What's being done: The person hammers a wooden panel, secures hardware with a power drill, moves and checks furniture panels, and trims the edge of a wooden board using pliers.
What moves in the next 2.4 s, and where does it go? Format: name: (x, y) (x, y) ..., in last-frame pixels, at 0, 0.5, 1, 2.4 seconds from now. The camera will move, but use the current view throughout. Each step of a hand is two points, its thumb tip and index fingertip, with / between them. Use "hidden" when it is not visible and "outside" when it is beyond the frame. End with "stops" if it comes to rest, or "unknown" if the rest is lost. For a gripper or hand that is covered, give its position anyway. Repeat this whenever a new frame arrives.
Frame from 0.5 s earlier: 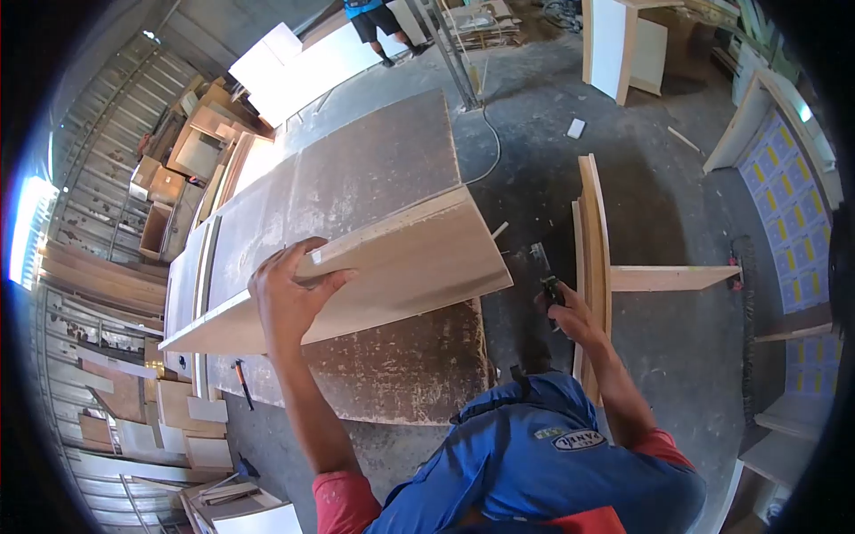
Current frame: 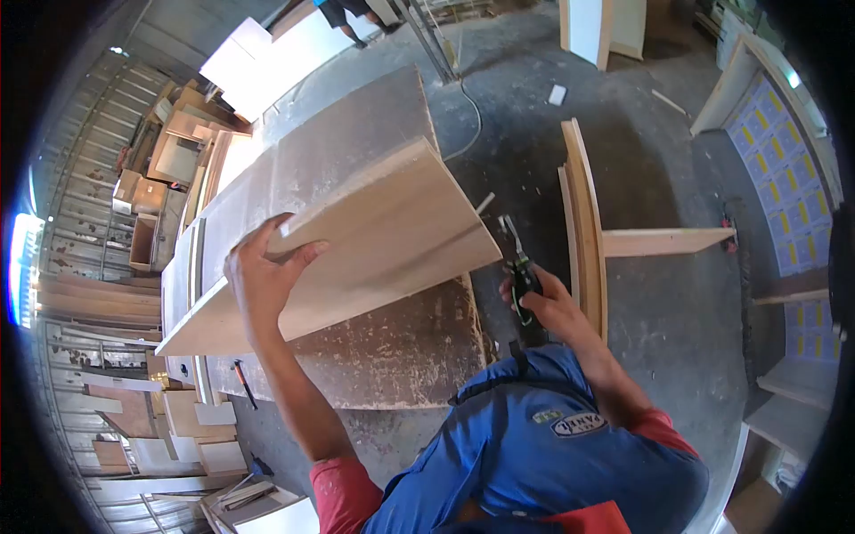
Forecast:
large light plywood board: (354, 256) (373, 246) stops
black and green pliers: (520, 267) (514, 263) (504, 252) (504, 254)
right hand: (525, 295)/(511, 280) (520, 292)/(511, 281) (509, 279)/(511, 269) (511, 284)/(508, 270)

